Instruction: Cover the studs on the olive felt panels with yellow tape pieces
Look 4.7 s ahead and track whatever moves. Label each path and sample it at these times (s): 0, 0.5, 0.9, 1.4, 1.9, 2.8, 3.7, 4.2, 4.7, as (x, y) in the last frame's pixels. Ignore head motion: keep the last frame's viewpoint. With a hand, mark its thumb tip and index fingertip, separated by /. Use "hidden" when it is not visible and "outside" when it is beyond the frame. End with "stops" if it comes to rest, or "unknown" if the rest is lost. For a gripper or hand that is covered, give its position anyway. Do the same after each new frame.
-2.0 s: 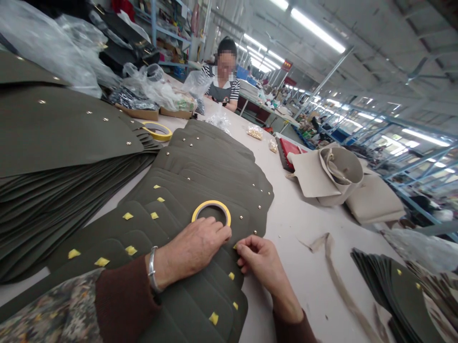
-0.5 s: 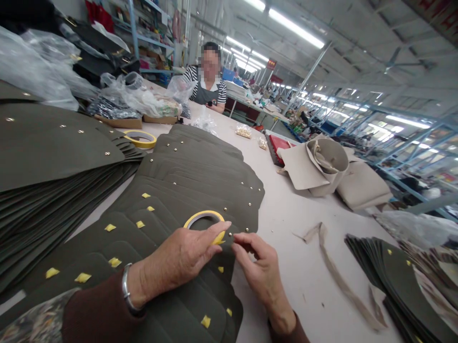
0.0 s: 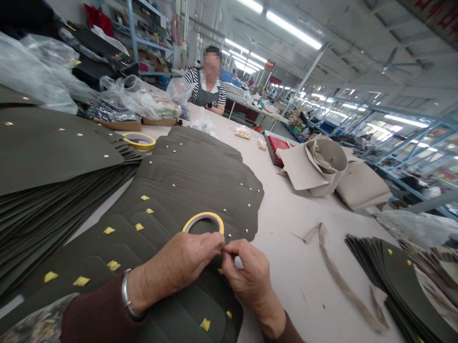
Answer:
yellow tape roll: (203, 229) (202, 225) (198, 223) (198, 229) (198, 227) (199, 225) (197, 219) (196, 224) (195, 224)
small yellow tape piece: hidden (224, 243) (230, 236) hidden hidden hidden hidden hidden hidden
small yellow tape piece: hidden hidden hidden hidden hidden hidden (232, 219) (220, 256) hidden
left hand: (214, 249)/(220, 251) (215, 247)/(217, 257) (211, 245)/(212, 251) (212, 250)/(212, 255) (214, 246)/(214, 253) (213, 241)/(217, 247) (209, 237)/(210, 244) (207, 246)/(209, 251) (206, 246)/(208, 250)
right hand: (230, 252)/(223, 259) (224, 246)/(223, 252) (232, 234)/(232, 238) (232, 234)/(233, 232) (228, 240)/(224, 247) (228, 246)/(219, 250) (232, 219)/(231, 220) (219, 249)/(224, 255) (219, 259)/(215, 266)

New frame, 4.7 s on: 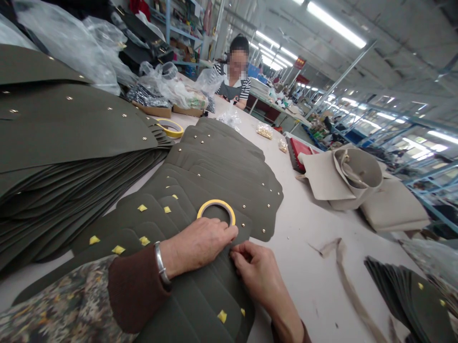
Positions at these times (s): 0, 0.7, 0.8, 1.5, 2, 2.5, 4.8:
yellow tape roll: (216, 216) (217, 216) (222, 214) (225, 222) (224, 215) (216, 212) (220, 214)
left hand: (225, 239)/(227, 243) (226, 239)/(227, 244) (229, 237)/(231, 242) (233, 245)/(240, 245) (236, 240)/(236, 250) (225, 234)/(227, 238) (227, 230)/(229, 239)
right hand: (236, 255)/(231, 260) (236, 255)/(231, 259) (236, 256)/(232, 263) (247, 249)/(239, 253) (244, 240)/(242, 245) (245, 232)/(243, 238) (243, 220)/(237, 228)

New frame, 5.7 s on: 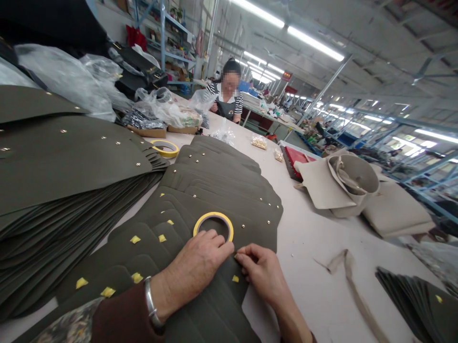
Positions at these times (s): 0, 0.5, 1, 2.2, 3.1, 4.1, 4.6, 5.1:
yellow tape roll: (213, 230) (215, 231) (214, 233) (214, 234) (210, 226) (206, 232) (198, 219) (180, 204)
stack of taped olive felt panels: (192, 303) (192, 303) (192, 303) (192, 303) (192, 303) (167, 265) (177, 305) outside
left hand: (224, 256)/(225, 260) (225, 258)/(226, 262) (224, 256)/(226, 261) (230, 257)/(230, 269) (220, 248)/(224, 252) (222, 253)/(225, 253) (217, 234)/(222, 232) (203, 214)/(207, 202)
right hand: (239, 255)/(236, 261) (239, 256)/(237, 255) (238, 258)/(235, 264) (240, 253)/(237, 257) (245, 232)/(246, 229) (233, 226)/(223, 216) (224, 227)/(220, 233) (192, 278)/(207, 262)

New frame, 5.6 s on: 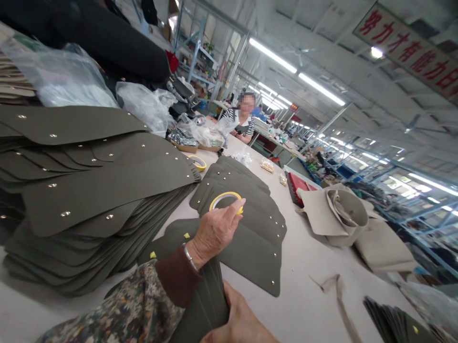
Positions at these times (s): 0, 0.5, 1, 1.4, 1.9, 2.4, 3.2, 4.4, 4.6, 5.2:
yellow tape roll: (226, 205) (193, 214) (192, 230) stops
stack of taped olive felt panels: (204, 300) (297, 323) outside outside outside outside outside outside (280, 336) (274, 327)
left hand: (240, 216)/(244, 201) (227, 225)/(228, 208) (250, 332)/(237, 250) (237, 286)/(231, 265) (252, 314)/(247, 301) (248, 307)/(246, 301) (249, 303)/(244, 271) (245, 292)/(235, 247) (250, 260)/(245, 239) (256, 269)/(243, 260)
right hand: outside/(196, 296) outside/(315, 337) outside/(291, 320) outside/(290, 314) outside/(289, 321) outside unknown

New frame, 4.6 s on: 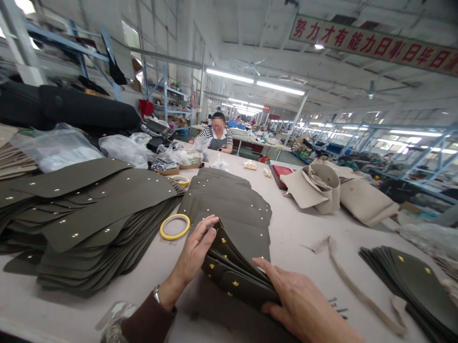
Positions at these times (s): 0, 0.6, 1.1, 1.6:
stack of taped olive felt panels: (245, 274) (245, 274) (246, 278) (256, 283)
left hand: (215, 230)/(216, 220) (224, 236)/(220, 237) (212, 227)/(228, 228) (232, 276)/(225, 233)
right hand: (277, 307)/(254, 265) (276, 305)/(254, 266) (276, 300)/(257, 258) (271, 297)/(253, 259)

